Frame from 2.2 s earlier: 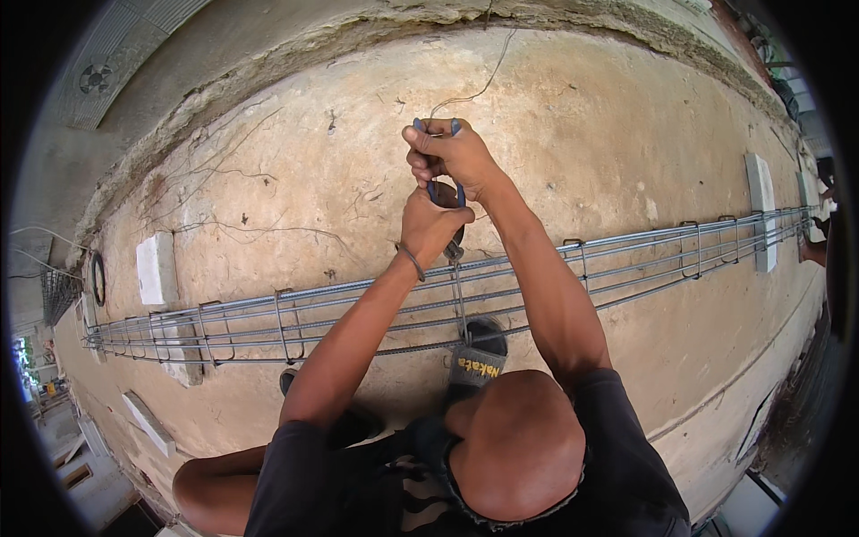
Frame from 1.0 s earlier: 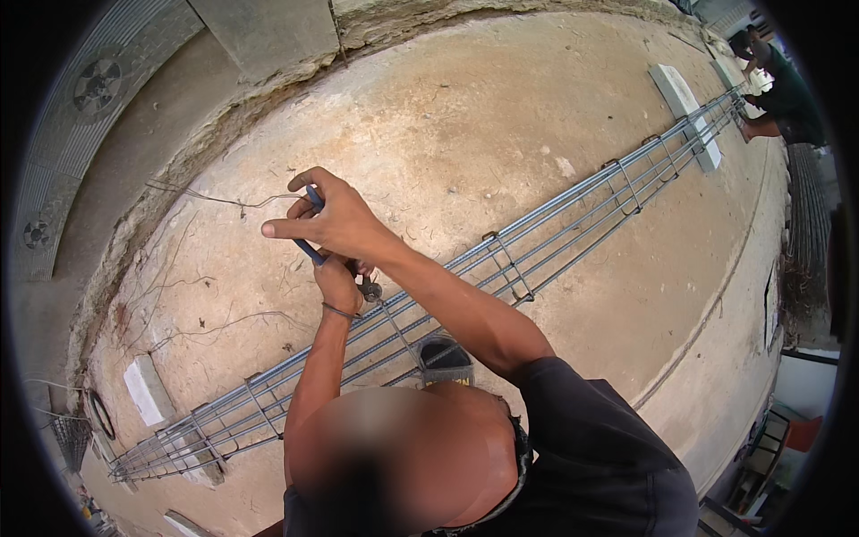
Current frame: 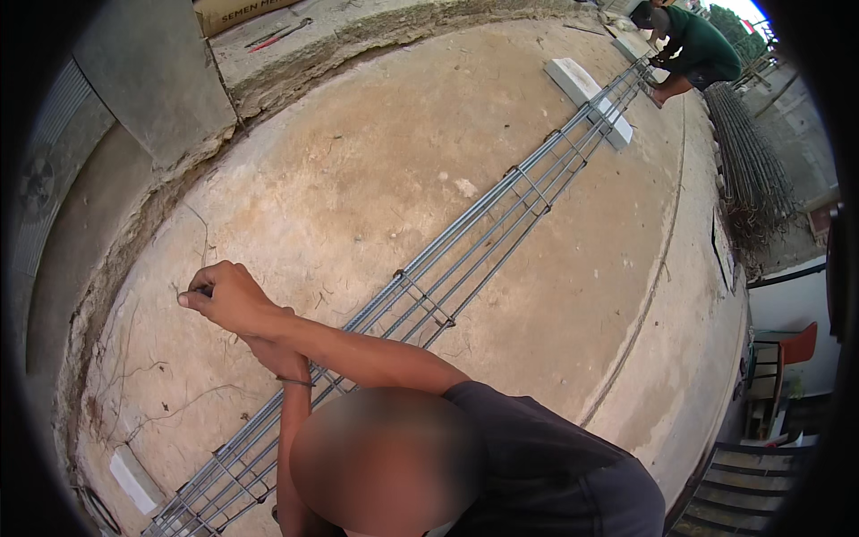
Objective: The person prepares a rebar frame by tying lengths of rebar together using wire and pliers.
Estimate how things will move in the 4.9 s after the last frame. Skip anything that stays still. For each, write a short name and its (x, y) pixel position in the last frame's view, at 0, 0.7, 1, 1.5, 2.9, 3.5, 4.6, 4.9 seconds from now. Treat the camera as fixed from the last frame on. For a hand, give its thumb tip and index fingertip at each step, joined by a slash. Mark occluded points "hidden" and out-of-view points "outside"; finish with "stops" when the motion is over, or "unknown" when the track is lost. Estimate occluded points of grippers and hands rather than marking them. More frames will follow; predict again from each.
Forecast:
blue-handled pliers: (243, 341) (216, 350) (202, 389) (309, 446) (357, 495) stops
length of thin tie wire: (205, 262) (185, 216) (227, 232) (174, 284) (137, 469) (396, 417) (404, 448) (431, 462)
left hand: (262, 322)/(245, 315) (199, 360)/(184, 297) (168, 398)/(166, 334) (299, 477)/(294, 469) (163, 434)/(172, 431) (418, 469)/(424, 464) (347, 425)/(359, 420) (345, 421)/(353, 417)
right hand: (177, 316)/(192, 306) (180, 194)/(187, 221) (186, 164)/(192, 190) (131, 291)/(146, 282) outside/(127, 501) (408, 460)/(383, 426) (401, 452)/(391, 444) (399, 454)/(391, 447)

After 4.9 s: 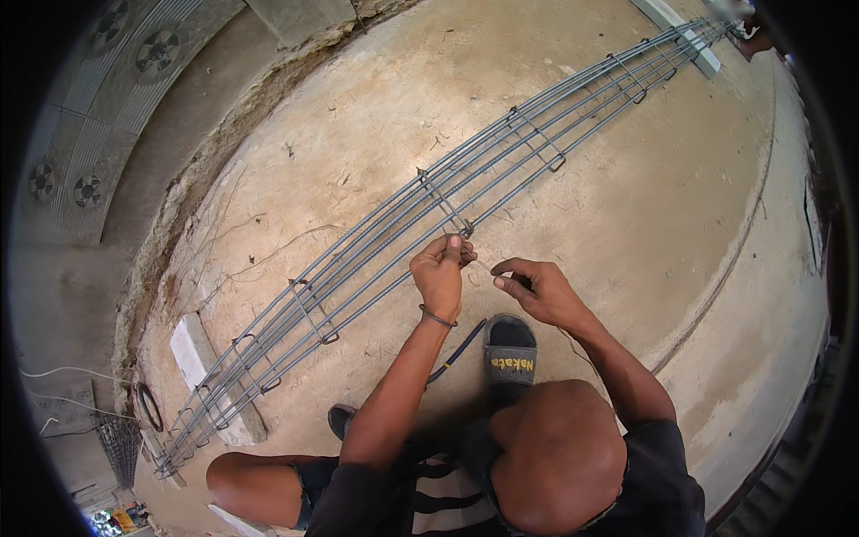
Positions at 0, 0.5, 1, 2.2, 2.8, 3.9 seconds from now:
length of thin tie wire: (537, 303) (541, 205) (517, 206) (467, 207) (510, 174) (451, 196)
left hand: (456, 235)/(465, 237) (436, 190)/(440, 179) (448, 192)/(441, 188) (430, 194)/(428, 190) (419, 198)/(411, 193) (424, 196)/(421, 209)
right hand: (505, 281)/(498, 275) (530, 203)/(526, 202) (505, 205)/(500, 201) (459, 209)/(460, 212) (459, 204)/(461, 209) (475, 204)/(474, 199)

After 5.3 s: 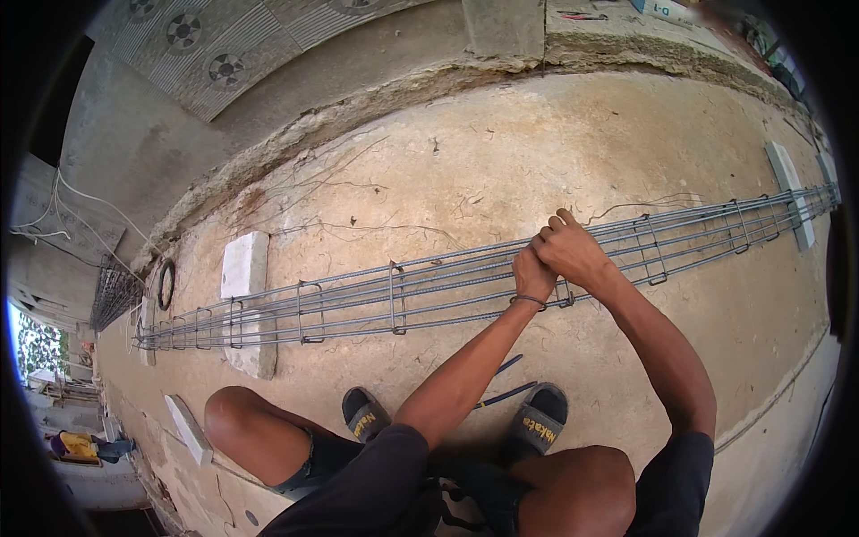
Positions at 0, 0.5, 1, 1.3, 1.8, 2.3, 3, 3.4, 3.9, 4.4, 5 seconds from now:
blue-handled pliers: (491, 391) (491, 391) (491, 391) (491, 391) (491, 391) (491, 391) (495, 400) (552, 391) (605, 257) (598, 255) (596, 251)
length of thin tie wire: (597, 215) (515, 174) (475, 201) (541, 262) (618, 292) (494, 230) (544, 286) (549, 288) (558, 284) stops
left hand: (557, 252)/(544, 254) (545, 241)/(542, 237) (531, 234)/(533, 237) (524, 258)/(528, 259) (585, 272)/(588, 266) (528, 259)/(517, 262) (531, 280)/(536, 285) (539, 287)/(546, 291) (542, 293)/(552, 293) (542, 292)/(552, 293) (556, 285)/(578, 296)
right hand: (548, 253)/(547, 249) (557, 264)/(563, 267) (555, 266)/(559, 268) (558, 259)/(564, 264) (569, 235)/(577, 237) (656, 242)/(647, 245) (506, 391)/(490, 373) (584, 419)/(568, 423) (647, 275)/(633, 246) (639, 261)/(626, 239) (633, 256)/(637, 249)

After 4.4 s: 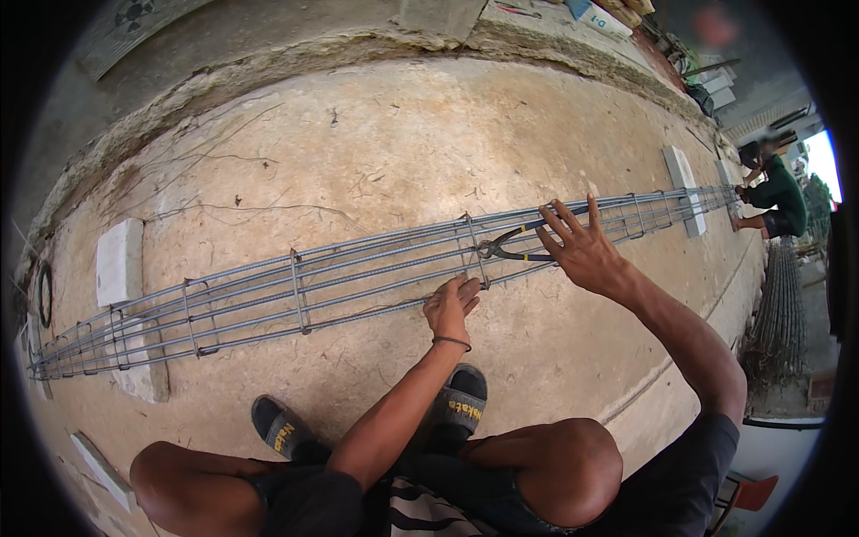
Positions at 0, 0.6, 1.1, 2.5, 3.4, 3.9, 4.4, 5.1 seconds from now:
blue-handled pliers: (526, 244) (524, 240) (521, 251) (531, 244) (529, 234) (534, 260) (510, 246) (554, 277)
length of thin tie wire: (467, 268) (479, 270) hidden (494, 180) hidden hidden (438, 160) (411, 339)
left hand: (456, 277)/(463, 278) (474, 271)/(491, 281) (515, 230)/(517, 235) (493, 219)/(509, 231) (499, 214)/(521, 222) (506, 228)/(508, 241) (503, 233)/(514, 230) (503, 292)/(493, 270)
right hand: (560, 250)/(546, 228) (555, 245)/(557, 239) (556, 273)/(551, 254) (552, 270)/(543, 254) (548, 253)/(532, 233) (541, 282)/(539, 287) (552, 270)/(539, 242) (586, 322)/(583, 302)

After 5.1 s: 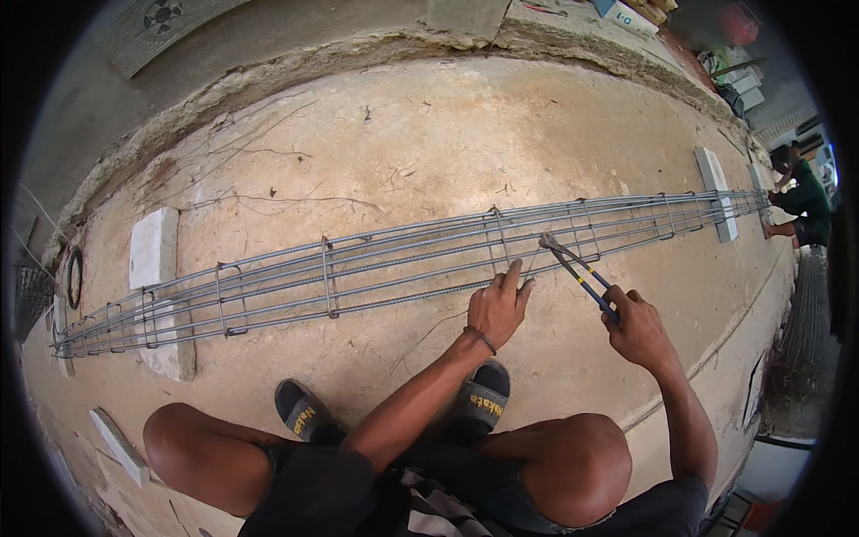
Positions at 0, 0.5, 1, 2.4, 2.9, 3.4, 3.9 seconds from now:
blue-handled pliers: (581, 273) (546, 344) stops
length of thin tie wire: (436, 329) (472, 268) (475, 272) (460, 313) (413, 315) (338, 272) (287, 201)
left hand: (529, 285)/(520, 263) (491, 261)/(488, 266) (484, 266)/(489, 283) (310, 273)/(311, 267) (336, 265)/(331, 271) (326, 276)/(324, 269) (329, 279)/(323, 274)
right hand: (612, 320)/(609, 299) (573, 343)/(575, 322) (505, 245)/(497, 242) (398, 297)/(400, 298) (351, 288)/(352, 288) (359, 280)/(358, 275) (317, 270)/(324, 263)

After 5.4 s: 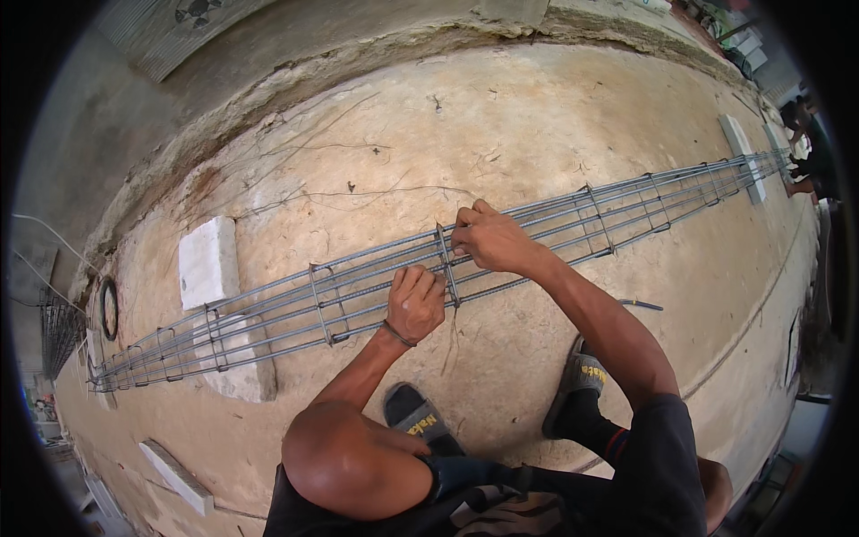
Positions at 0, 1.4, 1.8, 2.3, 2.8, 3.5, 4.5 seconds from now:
blue-handled pliers: (636, 306) (636, 306) (636, 306) (636, 306) (629, 314) (631, 331) (489, 258)
length of thin tie wire: (452, 322) (410, 197) (377, 264) (511, 301) (489, 333) (516, 280) (525, 298)
left hand: (444, 284)/(446, 280) (454, 230)/(444, 228) (431, 275)/(421, 287) (481, 294)/(481, 294) (456, 284)/(451, 251) (462, 275)/(466, 262) (483, 303)/(469, 272)
right hand: (462, 251)/(463, 248) (442, 271)/(451, 260) (462, 266)/(471, 265) (447, 266)/(455, 247) (628, 341)/(630, 311) (627, 342)/(626, 344) (530, 268)/(510, 272)

